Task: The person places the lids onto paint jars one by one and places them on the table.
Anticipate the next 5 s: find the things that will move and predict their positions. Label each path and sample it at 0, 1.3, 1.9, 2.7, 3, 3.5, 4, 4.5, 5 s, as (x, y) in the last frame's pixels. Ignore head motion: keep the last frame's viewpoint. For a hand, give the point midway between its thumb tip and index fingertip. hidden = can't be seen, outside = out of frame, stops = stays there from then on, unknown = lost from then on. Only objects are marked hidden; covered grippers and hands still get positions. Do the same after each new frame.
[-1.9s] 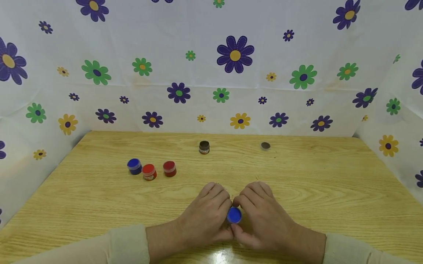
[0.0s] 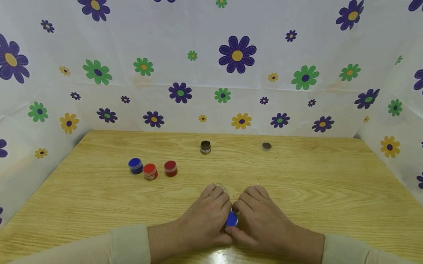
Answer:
light blue paint jar with lid: (231, 219) hidden hidden hidden hidden (182, 163) stops
dark brown paint jar: (206, 147) (206, 147) (206, 147) (206, 147) (207, 151) (208, 181) (223, 244) (228, 221) (235, 215)
brown paint jar lid: (266, 146) (266, 146) (266, 146) (267, 145) (267, 148) (264, 178) (252, 230) (253, 208) (252, 211)
left hand: (223, 218) (183, 171) (191, 156) (198, 149) (199, 152) (200, 179) (216, 233) (220, 216) (222, 208)
right hand: (223, 214) (253, 164) (260, 150) (258, 148) (257, 151) (253, 178) (241, 223) (243, 201) (242, 203)

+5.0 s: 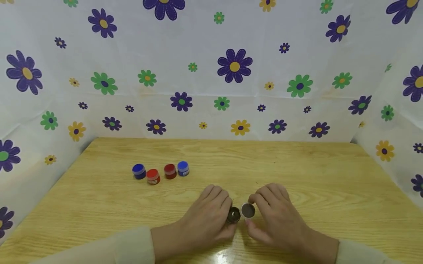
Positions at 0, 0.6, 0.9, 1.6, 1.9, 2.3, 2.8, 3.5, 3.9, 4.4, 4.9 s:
dark brown paint jar: (233, 216) (232, 206) stops
brown paint jar lid: (248, 210) (238, 204) stops
left hand: (222, 211) (225, 203) stops
right hand: (240, 205) (232, 199) stops

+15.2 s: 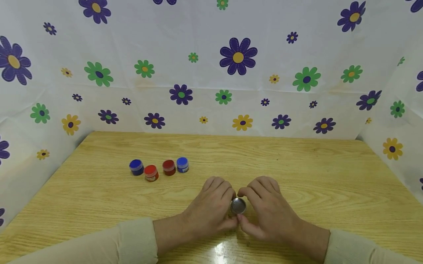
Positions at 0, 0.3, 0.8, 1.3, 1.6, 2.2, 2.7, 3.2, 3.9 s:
dark brown paint jar: (236, 208) (236, 208) (236, 208) (236, 209) (236, 208) (236, 208) (236, 208) (236, 209) (192, 195)
brown paint jar lid: (238, 206) (238, 206) (238, 206) (238, 207) (238, 207) (238, 207) (238, 207) (237, 207) (192, 193)
left hand: (227, 203) (228, 203) (228, 204) (229, 205) (227, 203) (227, 203) (228, 205) (227, 204) (187, 191)
right hand: (231, 200) (231, 201) (231, 202) (230, 201) (230, 201) (232, 202) (230, 202) (231, 202) (248, 192)

